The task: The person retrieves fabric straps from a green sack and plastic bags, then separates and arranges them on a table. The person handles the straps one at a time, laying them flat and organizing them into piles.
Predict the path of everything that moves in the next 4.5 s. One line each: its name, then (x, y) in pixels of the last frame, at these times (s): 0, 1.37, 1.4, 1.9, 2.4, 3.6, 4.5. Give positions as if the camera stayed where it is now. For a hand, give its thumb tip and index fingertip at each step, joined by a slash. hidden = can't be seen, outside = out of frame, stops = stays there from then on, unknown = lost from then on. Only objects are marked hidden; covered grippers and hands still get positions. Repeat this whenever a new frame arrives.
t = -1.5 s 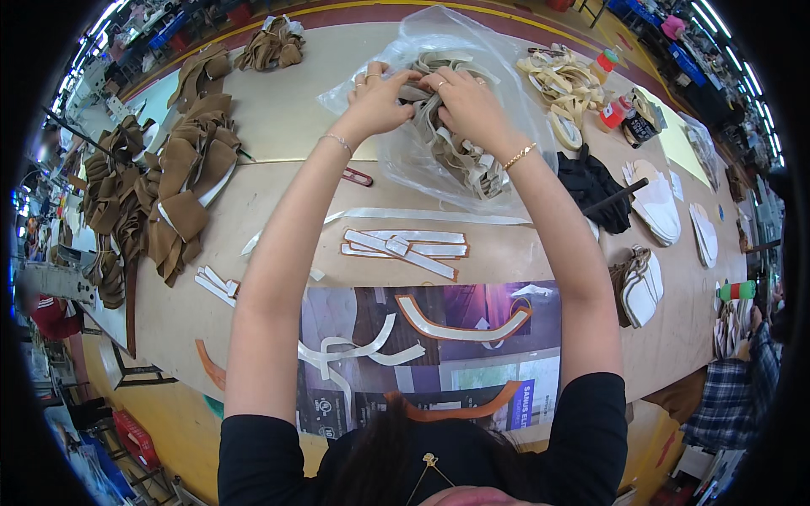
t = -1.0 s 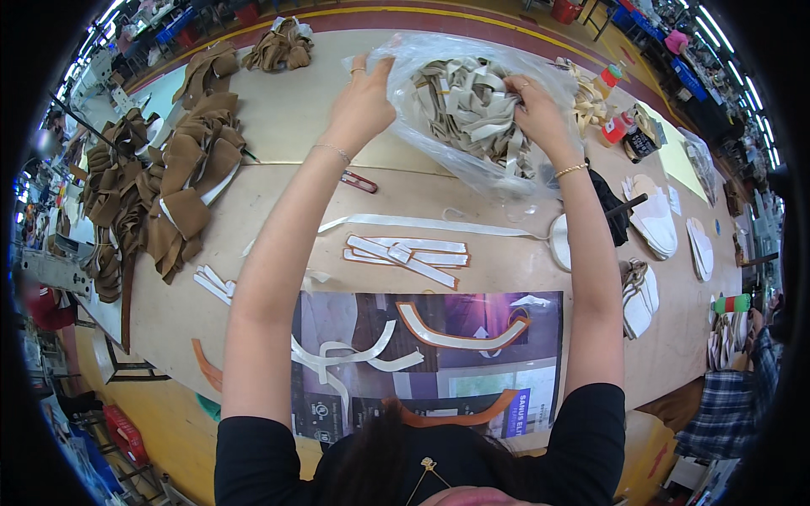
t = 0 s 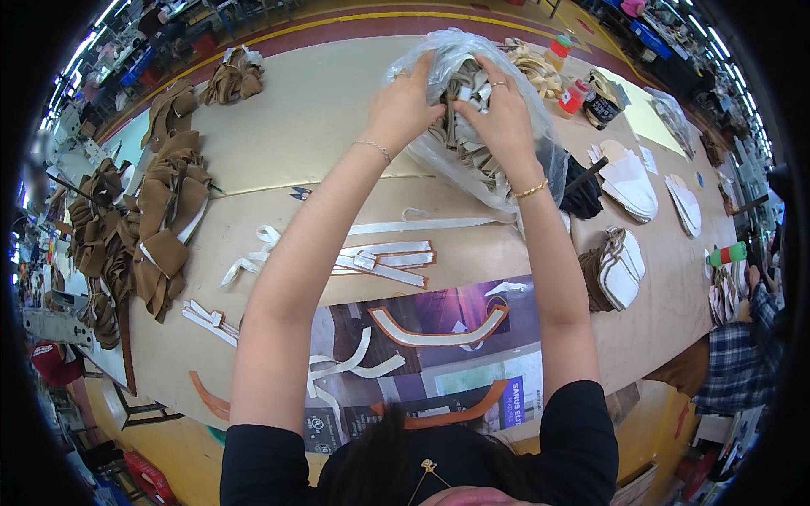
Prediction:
clear plastic bag of beige straps: (475, 116) (446, 130) (444, 130) (434, 128) (448, 118) (446, 117) (425, 117)
left hand: (437, 109)/(423, 54) (370, 134)/(377, 74) (362, 140)/(369, 78) (350, 169)/(353, 98) (375, 149)/(416, 103) (408, 147)/(402, 146) (350, 156)/(345, 162)
right hand: (463, 98)/(482, 58) (471, 117)/(465, 101) (464, 122)/(460, 109) (432, 131)/(444, 108) (464, 113)/(471, 93) (462, 112)/(479, 101) (433, 108)/(420, 98)

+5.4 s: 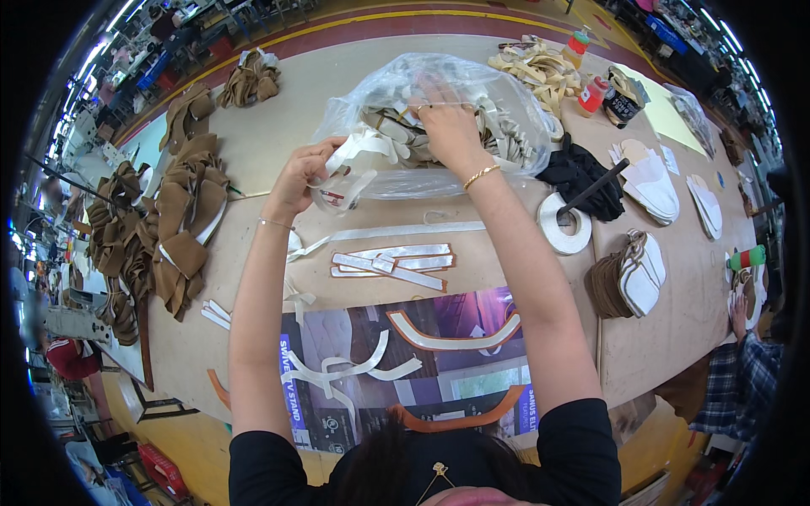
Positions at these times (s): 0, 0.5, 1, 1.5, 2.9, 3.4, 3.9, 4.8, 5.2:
left hand: (321, 171)/(318, 172) (363, 98)/(369, 102) (359, 127)/(352, 130) (360, 156)/(368, 129) (386, 159)/(377, 150) (413, 111)/(396, 115) (384, 142)/(370, 148) (383, 132)/(376, 119) (385, 143)/(372, 121)
right hand: (430, 120)/(414, 105) (393, 130)/(392, 115) (415, 127)/(403, 108) (449, 129)/(428, 124) (476, 120)/(468, 103) (475, 121)/(469, 106) (459, 120)/(449, 107) (432, 119)/(437, 97) (439, 116)/(435, 110)

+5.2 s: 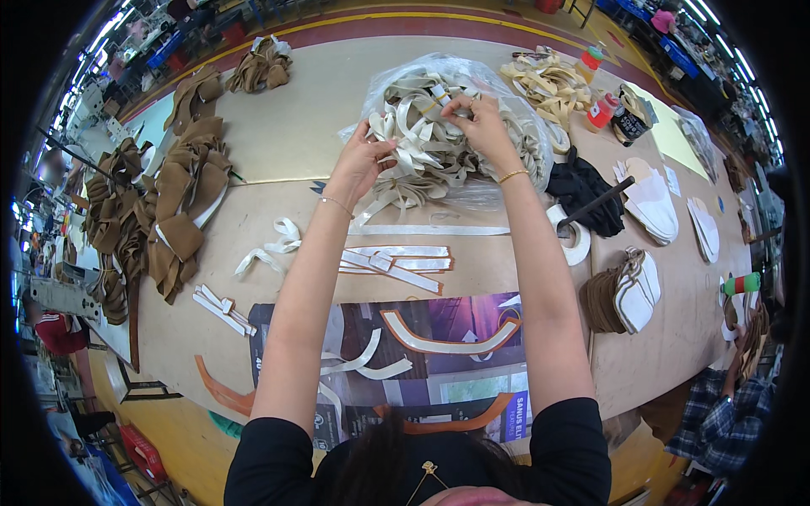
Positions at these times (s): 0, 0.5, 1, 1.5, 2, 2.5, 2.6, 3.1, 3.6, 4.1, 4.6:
clear plastic bag of beige straps: (448, 132) (453, 129) (451, 130) (447, 130) (443, 128) (435, 126) (427, 130) (443, 294) stops
curved off-white fabric strap: hidden (400, 124) (391, 113) (367, 109) (332, 108) (190, 183) (195, 193) (355, 362) (412, 401) (423, 409) (451, 388)
left hand: (395, 140)/(383, 116) (406, 134)/(407, 136) (387, 122)/(395, 133) (352, 113)/(358, 125) (278, 115)/(284, 131) (131, 169)/(145, 179) (144, 198)/(161, 205) (318, 380)/(312, 374) (392, 413)/(402, 398) (368, 404)/(367, 393) (400, 373)/(404, 368)
right hand: (451, 118)/(448, 112) (452, 123)/(443, 115) (452, 123)/(442, 114) (443, 122)/(433, 114) (440, 121)/(430, 113) (431, 119)/(427, 104) (424, 111)/(423, 94) (333, 374)/(350, 353) (415, 397)/(404, 373) (491, 401)/(491, 387) (503, 381)/(509, 368)

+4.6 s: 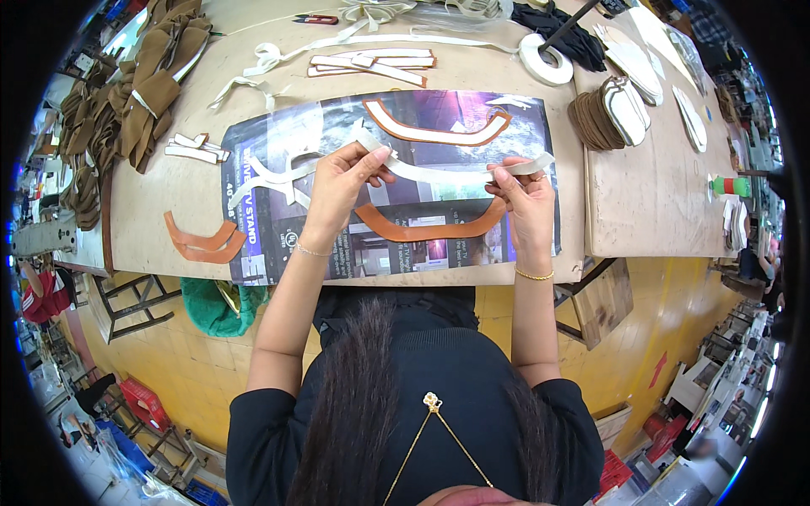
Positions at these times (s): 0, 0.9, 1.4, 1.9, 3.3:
curved off-white fabric strap: (443, 176) (455, 173) (449, 182) (440, 151) hidden
left hand: (385, 154)/(388, 156) (381, 165)/(381, 167) (376, 168)/(372, 166) (382, 126)/(373, 132) (386, 143)/(398, 102)
right hand: (499, 169)/(504, 160) (519, 161)/(518, 148) (508, 175)/(512, 169) (474, 157)/(479, 152) (405, 133)/(409, 124)

